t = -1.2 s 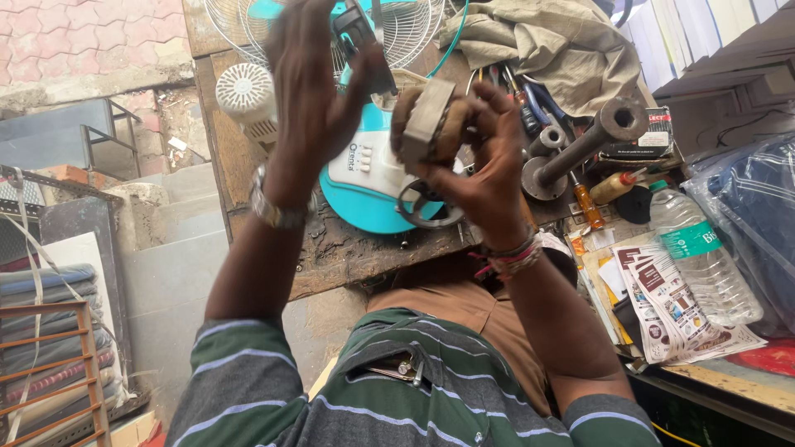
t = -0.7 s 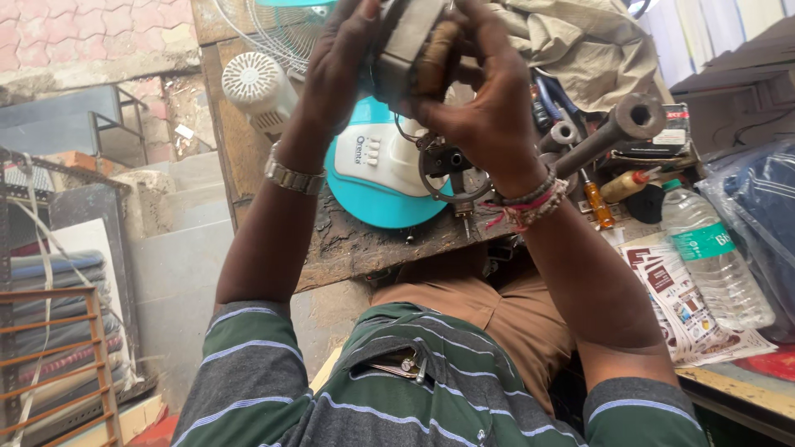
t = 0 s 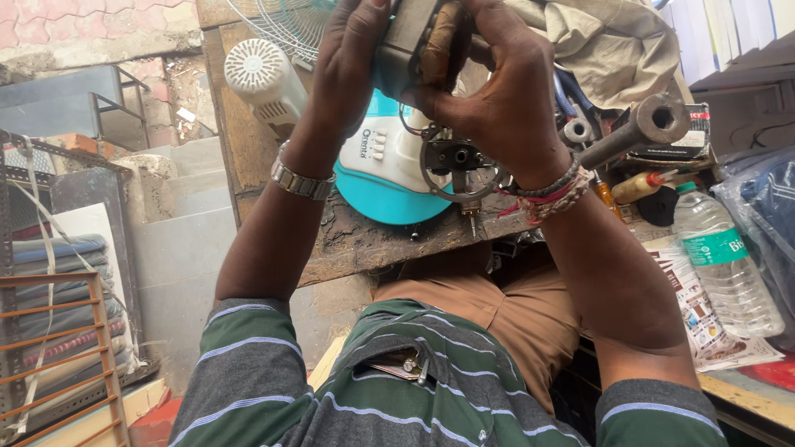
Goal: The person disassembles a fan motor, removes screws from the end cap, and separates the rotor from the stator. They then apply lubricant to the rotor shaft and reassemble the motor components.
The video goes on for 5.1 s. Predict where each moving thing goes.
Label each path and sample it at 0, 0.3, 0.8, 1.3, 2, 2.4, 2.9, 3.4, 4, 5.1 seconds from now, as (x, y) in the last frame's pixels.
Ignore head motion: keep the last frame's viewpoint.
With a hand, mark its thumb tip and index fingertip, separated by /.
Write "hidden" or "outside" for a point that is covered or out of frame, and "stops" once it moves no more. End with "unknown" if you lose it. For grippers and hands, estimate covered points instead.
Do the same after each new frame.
fan motor stator with windings: (420, 47) (415, 46) (408, 52) (413, 45) (423, 43) (475, 26) (467, 20) (461, 17) (463, 20) (468, 21)
round metal motor end cap: (461, 163) (456, 163) (463, 149) (462, 155) (467, 158) (491, 147) (495, 131) (491, 129) (496, 131) (501, 126)
teal and white fan base: (390, 161) (390, 161) (390, 161) (390, 161) (390, 161) (422, 144) (429, 131) stops
left hand: (368, 6)/outside (367, 7)/outside (360, 9)/(392, 1) (365, 10)/outside (373, 7)/outside outside outside/(436, 5) outside outside outside
right hand: (402, 83)/(431, 8) (398, 90)/outside (425, 80)/(429, 43) (397, 102)/(422, 7) (405, 95)/(438, 4) (448, 71)/(496, 3) (452, 47)/outside (445, 48)/outside (448, 47)/outside (451, 44)/(478, 22)

